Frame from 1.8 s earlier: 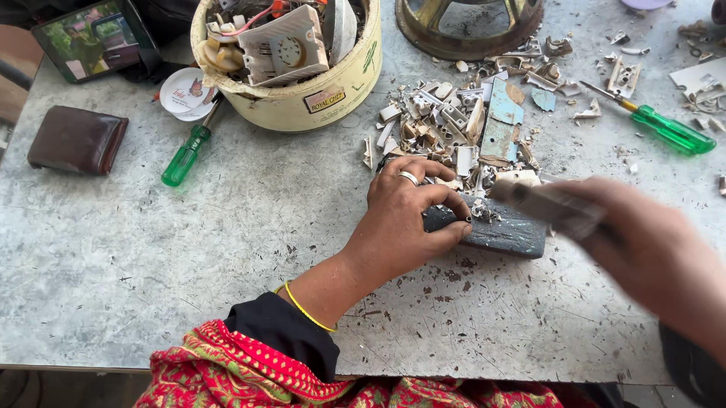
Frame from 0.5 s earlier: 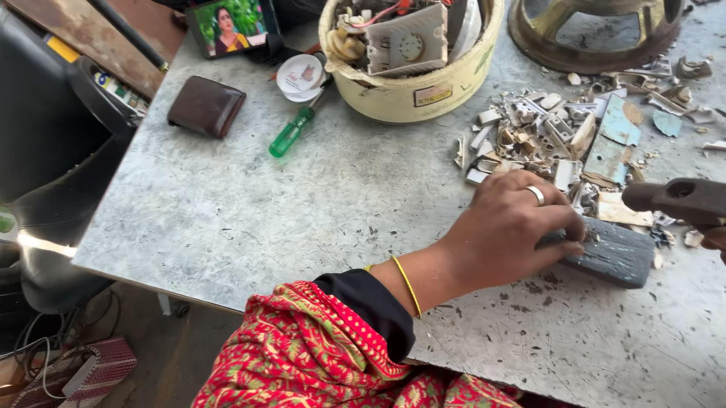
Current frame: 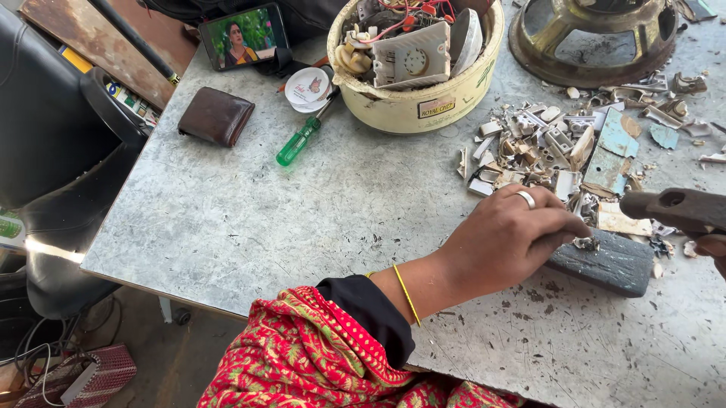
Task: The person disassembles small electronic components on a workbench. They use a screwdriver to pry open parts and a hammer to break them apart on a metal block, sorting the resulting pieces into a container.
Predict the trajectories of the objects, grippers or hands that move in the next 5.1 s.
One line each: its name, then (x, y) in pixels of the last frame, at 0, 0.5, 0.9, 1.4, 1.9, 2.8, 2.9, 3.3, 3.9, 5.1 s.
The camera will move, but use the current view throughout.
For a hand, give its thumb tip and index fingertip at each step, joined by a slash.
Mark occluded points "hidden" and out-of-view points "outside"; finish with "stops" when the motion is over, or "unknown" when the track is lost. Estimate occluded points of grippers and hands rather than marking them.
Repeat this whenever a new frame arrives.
claw hammer with dark handle: (683, 209) (648, 233) (679, 234) (634, 247) (706, 193) outside outside outside outside (696, 191)
small metal and plastic switch component: (585, 243) (580, 240) (577, 237) (578, 232) (578, 228) (591, 244) (590, 241) (603, 242) (604, 252) (575, 237)
left hand: (568, 244)/(582, 236) (561, 250)/(575, 226) (562, 245)/(580, 203) (560, 249)/(583, 199) (564, 227)/(581, 194) (575, 239)/(592, 234) (576, 242)/(593, 233) (584, 252)/(592, 243) (588, 255)/(596, 251) (555, 255)/(567, 241)
right hand: (657, 220)/(658, 207) (647, 261)/(647, 243) (666, 269)/(669, 257) (646, 282)/(635, 251) (703, 218)/(709, 186) (597, 258)/(604, 233) (600, 257)/(600, 233) (612, 257)/(613, 237) (610, 268)/(610, 245) (699, 207)/(718, 197)

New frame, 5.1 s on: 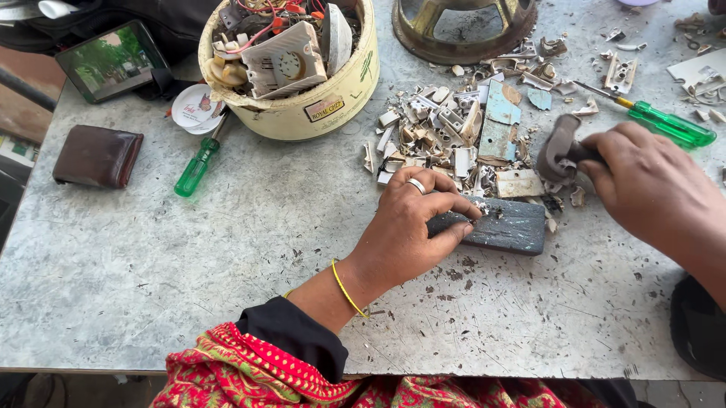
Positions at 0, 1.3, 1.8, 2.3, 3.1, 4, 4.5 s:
claw hammer with dark handle: (567, 152) (515, 222) (580, 140) (624, 163) stops
green screwdriver with yellow collar: (656, 119) (656, 119) (656, 119) (656, 119) (656, 119) (656, 119) (627, 122)
small metal and plastic switch component: (481, 212) hidden (473, 212) (481, 217) (492, 225) (479, 205) (456, 200)
left hand: (467, 232)/(475, 217) (458, 235)/(461, 222) (463, 220)/(468, 204) (484, 231)/(488, 215) (485, 231)/(483, 220) (454, 205)/(459, 186) (434, 196)/(443, 181)
right hand: (583, 162)/(598, 150) (532, 244)/(538, 229) (586, 154)/(604, 131) (521, 217)/(515, 194) (505, 243)/(501, 230) (632, 118)/(645, 100) (618, 137)/(607, 114)

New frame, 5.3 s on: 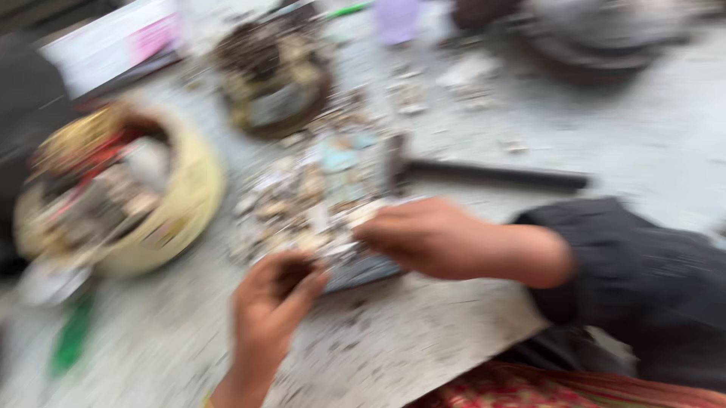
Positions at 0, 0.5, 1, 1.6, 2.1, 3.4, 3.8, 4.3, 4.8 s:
green screwdriver with yellow collar: (395, 206) (384, 235) (361, 257) (371, 240) (439, 136) (450, 158) stops
left hand: (320, 275)/(317, 258) (330, 273)/(327, 255) (333, 280)/(332, 263) (333, 282)/(327, 260) (336, 270)/(328, 263) (349, 299)/(344, 287) (347, 301)/(343, 286) (334, 291)/(337, 277) (297, 269)/(314, 256)
right hand: (379, 257)/(360, 240) (412, 234)/(403, 222) (410, 259)/(379, 239) (412, 242)/(391, 225) (448, 139)/(445, 124) (400, 232)/(379, 215) (399, 258)/(372, 244) (407, 257)/(380, 243) (407, 258)/(385, 243)

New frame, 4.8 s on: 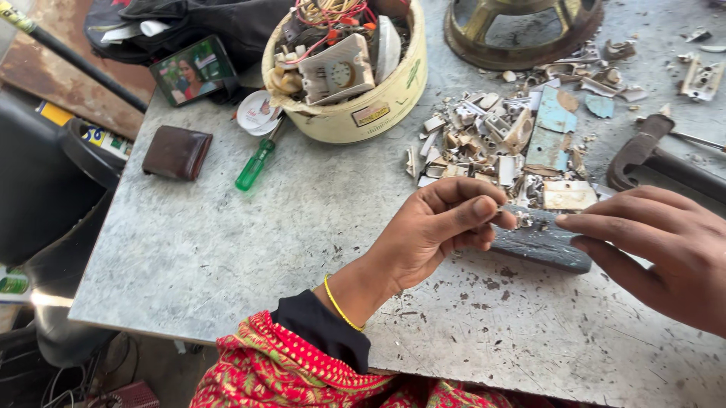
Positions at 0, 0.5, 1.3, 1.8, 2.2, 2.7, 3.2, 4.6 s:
claw hammer with dark handle: (669, 167) (669, 167) (669, 167) (669, 167) (669, 167) (669, 167) (658, 133) (590, 226)
green screwdriver with yellow collar: (703, 142) (703, 142) (702, 139) outside stops
small metal and plastic switch component: (523, 219) (523, 219) (523, 219) (523, 219) (526, 221) (531, 242) (527, 228) (527, 228)
left hand: (482, 204)/(499, 200) (482, 206)/(495, 204) (473, 192)/(483, 185) (511, 241)/(510, 223) (506, 236)/(511, 217) (518, 250)/(526, 221) (529, 260)/(533, 191) (528, 270)/(517, 160)
right hand: (581, 252)/(563, 226) (582, 257)/(561, 224) (687, 143)/(696, 126) (630, 168)/(630, 150) (544, 247)/(534, 219) (660, 170)/(689, 132) (681, 155)/(697, 142) (595, 251)/(610, 238)

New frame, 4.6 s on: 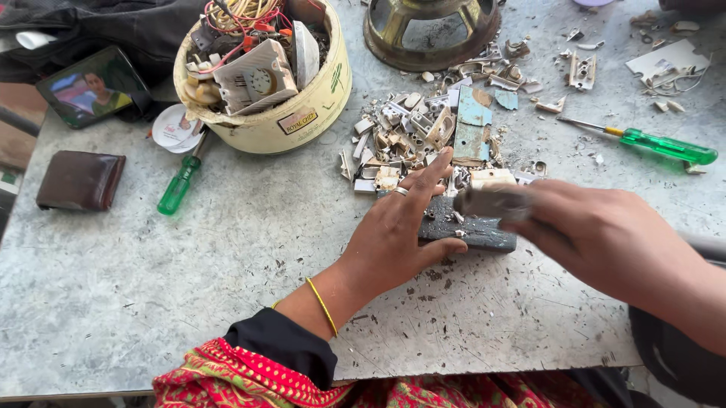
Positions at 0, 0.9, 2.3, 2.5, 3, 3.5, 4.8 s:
claw hammer with dark handle: (499, 203) (549, 139) (486, 150) stops
left hand: (466, 255)/(444, 152) (465, 244)/(463, 184) (448, 219)/(440, 210) (448, 215)/(442, 203) (439, 220)/(430, 176) (437, 224)/(432, 179) (431, 213)/(437, 196)
right hand: (520, 230)/(531, 217) (553, 178)/(547, 152) (473, 232)/(471, 209) (469, 223)/(469, 200) outside outside (484, 201)/(474, 190)

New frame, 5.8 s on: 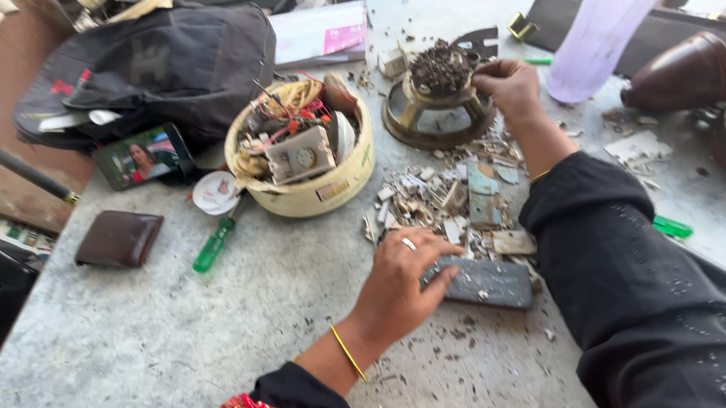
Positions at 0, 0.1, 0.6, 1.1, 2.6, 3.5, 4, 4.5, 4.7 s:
left hand: (454, 272)/(459, 253) (455, 273)/(459, 255) (448, 263)/(454, 244) (440, 257)/(452, 245) (474, 276)/(478, 258) (489, 300)/(493, 277) (486, 301)/(487, 284) (482, 289)/(482, 273) (474, 277)/(476, 261)
right hand: (474, 78)/(476, 71) (471, 77)/(474, 70) (450, 61)/(458, 55) (429, 164)/(419, 152) (509, 281)/(491, 261) (510, 300)/(510, 280) (513, 310)/(501, 287) (594, 189)/(597, 182) (609, 193)/(606, 189)

